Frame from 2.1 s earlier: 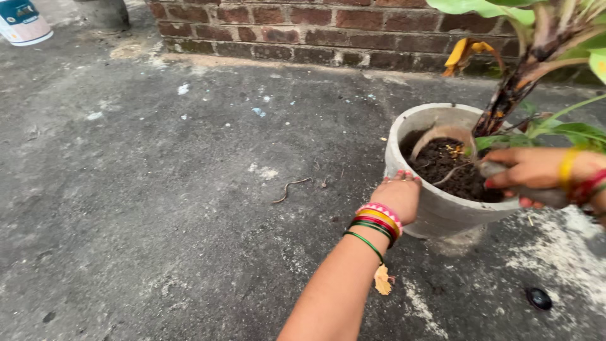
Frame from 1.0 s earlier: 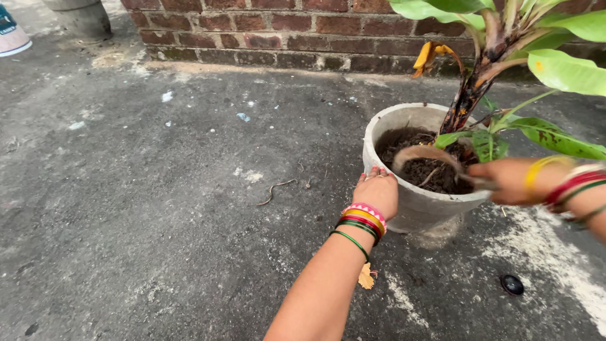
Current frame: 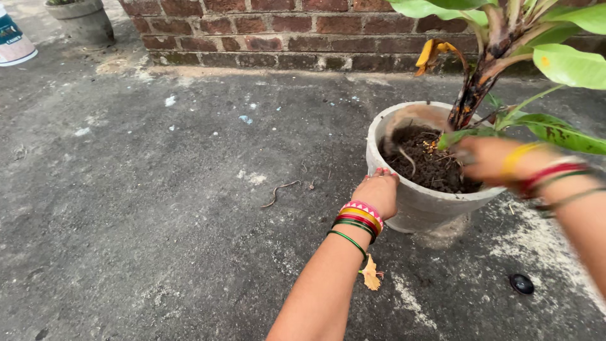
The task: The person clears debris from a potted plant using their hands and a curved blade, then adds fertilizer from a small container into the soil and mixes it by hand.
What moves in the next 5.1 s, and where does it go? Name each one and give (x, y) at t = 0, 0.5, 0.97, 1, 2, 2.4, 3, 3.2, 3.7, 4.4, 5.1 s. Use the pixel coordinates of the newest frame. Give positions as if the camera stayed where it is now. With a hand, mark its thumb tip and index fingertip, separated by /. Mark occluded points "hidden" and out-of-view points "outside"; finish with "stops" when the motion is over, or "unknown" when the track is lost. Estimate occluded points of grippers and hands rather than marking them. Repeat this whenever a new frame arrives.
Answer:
rusty curved sickle: (437, 123) (461, 130) (477, 133) (478, 133) (431, 132) (422, 141) (439, 108) (428, 139) (430, 129) (427, 130) (449, 138)
left hand: (384, 197)/(394, 176) (383, 190)/(387, 178) (401, 150)/(380, 135) (402, 150)/(383, 135) (389, 193)/(383, 163) (386, 195)/(386, 167) (383, 200)/(386, 171) (382, 199)/(386, 169) (383, 200)/(387, 169) (384, 202)/(384, 168) (375, 194)/(383, 166)
right hand: (466, 171)/(451, 146) (496, 187)/(480, 164) (486, 203)/(486, 193) (486, 203)/(485, 193) (441, 185)/(438, 160) (435, 182)/(432, 159) (438, 171)/(437, 140) (447, 185)/(443, 162) (440, 172)/(435, 143) (442, 174)/(439, 146) (485, 192)/(471, 166)

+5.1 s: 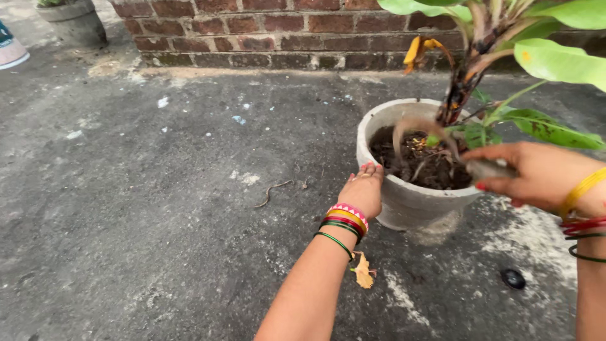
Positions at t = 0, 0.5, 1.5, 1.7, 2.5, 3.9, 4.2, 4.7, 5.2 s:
rusty curved sickle: (443, 135) (450, 123) (468, 140) (449, 157) (421, 153) (424, 113) (420, 154) (407, 103) (380, 98)
left hand: (369, 194)/(378, 165) (369, 190)/(375, 164) (376, 194)/(377, 164) (379, 193)/(380, 162) (377, 204)/(381, 166) (374, 197)/(381, 169) (382, 195)/(385, 170) (426, 159)/(427, 160) (370, 146)/(348, 134)
right hand: (480, 190)/(466, 164) (476, 183)/(472, 156) (520, 193)/(490, 166) (497, 202)/(473, 179) (436, 192)/(430, 164) (437, 178)/(434, 147) (438, 198)/(428, 175) (411, 191)/(430, 135) (443, 194)/(444, 159)

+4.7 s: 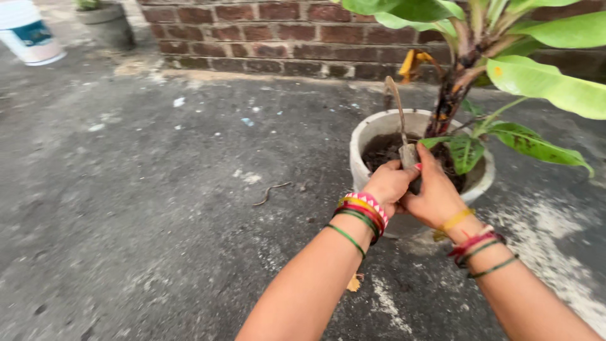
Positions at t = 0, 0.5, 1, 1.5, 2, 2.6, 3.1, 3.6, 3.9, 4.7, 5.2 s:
rusty curved sickle: (401, 112) (376, 106) (379, 111) (383, 116) (382, 132) (375, 136) (381, 123) (398, 137) (424, 160) (422, 159) (417, 174)
left hand: (417, 167)/(419, 169) (364, 152)/(344, 140) (350, 155)/(347, 156) (370, 157)/(365, 153) (368, 162)/(365, 157) (361, 165)/(360, 168) (362, 157)/(360, 157) (368, 160)/(341, 158) (379, 178)/(376, 159) (380, 180)/(373, 167) (375, 188)/(372, 182)
right hand: (401, 197)/(421, 144) (432, 203)/(435, 168) (414, 234)/(431, 185) (431, 237)/(431, 192) (441, 232)/(441, 197) (434, 235)/(434, 196) (432, 238)/(435, 199) (458, 211)/(454, 179) (470, 190)/(463, 167) (481, 183)/(473, 160) (467, 200)/(466, 175)

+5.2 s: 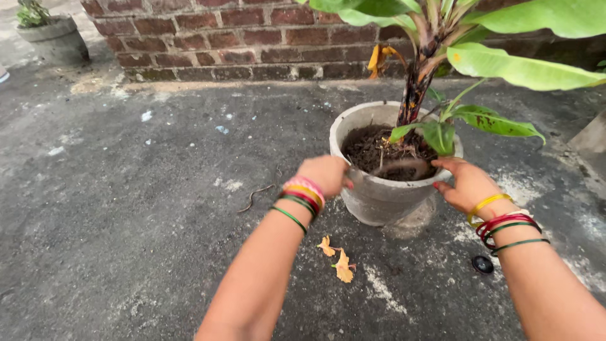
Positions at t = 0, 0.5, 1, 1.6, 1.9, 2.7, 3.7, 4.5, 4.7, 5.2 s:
rusty curved sickle: (389, 166) (378, 150) (345, 143) (325, 120) (383, 165) (476, 143) (466, 141) (464, 136) (462, 147) (469, 140)
left hand: (352, 183)/(348, 178) (338, 171)/(331, 161) (321, 162)/(312, 158) (373, 167)/(358, 162) (435, 200)/(422, 187) (395, 209)/(397, 193) (395, 211)/(399, 181) (397, 221)/(398, 181) stops
right hand: (436, 185)/(433, 161) (434, 187)/(426, 167) (423, 168)/(415, 160) (365, 203)/(366, 154) (468, 206)/(458, 167) (469, 184)/(479, 168) (466, 176)/(466, 164) (470, 172)/(465, 157) (475, 177)/(465, 161) (475, 174)/(467, 164)

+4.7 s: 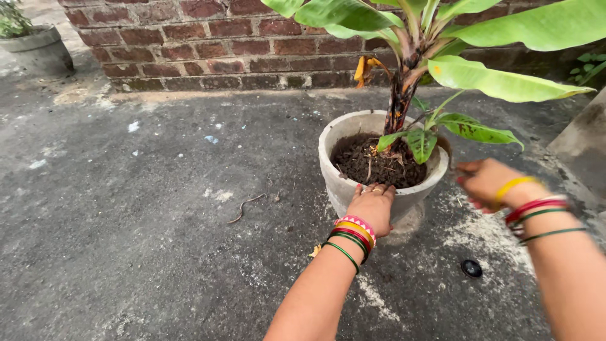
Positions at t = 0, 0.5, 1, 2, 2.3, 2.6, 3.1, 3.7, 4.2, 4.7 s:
rusty curved sickle: (449, 151) (455, 145) (444, 157) (478, 153) (519, 144) (442, 214) (411, 249) stops
grey pot with banana plant: (383, 164) (383, 164) (383, 164) (383, 164) (383, 164) (383, 164) (383, 164) (384, 166) (387, 162) (394, 158)
left hand: (390, 226)/(391, 185) (391, 226)/(392, 185) (390, 226)/(390, 183) (391, 223)/(390, 191) (391, 210)/(389, 192) (392, 202)/(389, 188) (380, 189)/(331, 178) (395, 202)/(343, 189) (395, 210)/(345, 183) (376, 179)/(332, 162)
right hand: (465, 180)/(455, 164) (465, 177)/(457, 167) (465, 188)/(454, 176) (499, 170)/(496, 164) (497, 169)/(487, 176) (421, 226)/(418, 232) (473, 166)/(456, 171) (433, 172)/(434, 176) (436, 170)/(439, 172) (428, 176)/(453, 179)

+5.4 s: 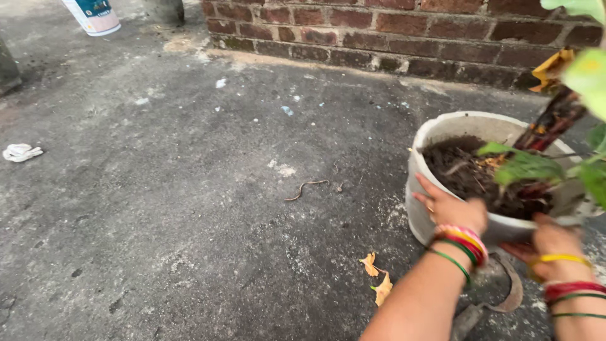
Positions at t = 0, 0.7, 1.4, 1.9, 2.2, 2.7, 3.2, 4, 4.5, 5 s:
rusty curved sickle: (509, 303) (509, 303) (509, 303) (525, 298) (543, 288) outside outside outside outside outside
left hand: (477, 204)/(413, 177) (446, 193)/(403, 165) (522, 285)/(495, 268) (498, 293)/(472, 272) (493, 284)/(479, 273) (537, 284)/(539, 272) (566, 260)/(550, 237) (454, 217)/(455, 191) (461, 219)/(460, 204) (484, 235)/(479, 205)
right hand: (542, 213)/(544, 214) (489, 213)/(493, 208) (506, 306)/(502, 292) (456, 303)/(464, 294) (505, 272)/(503, 267) (599, 261)/(586, 261) outside outside outside outside

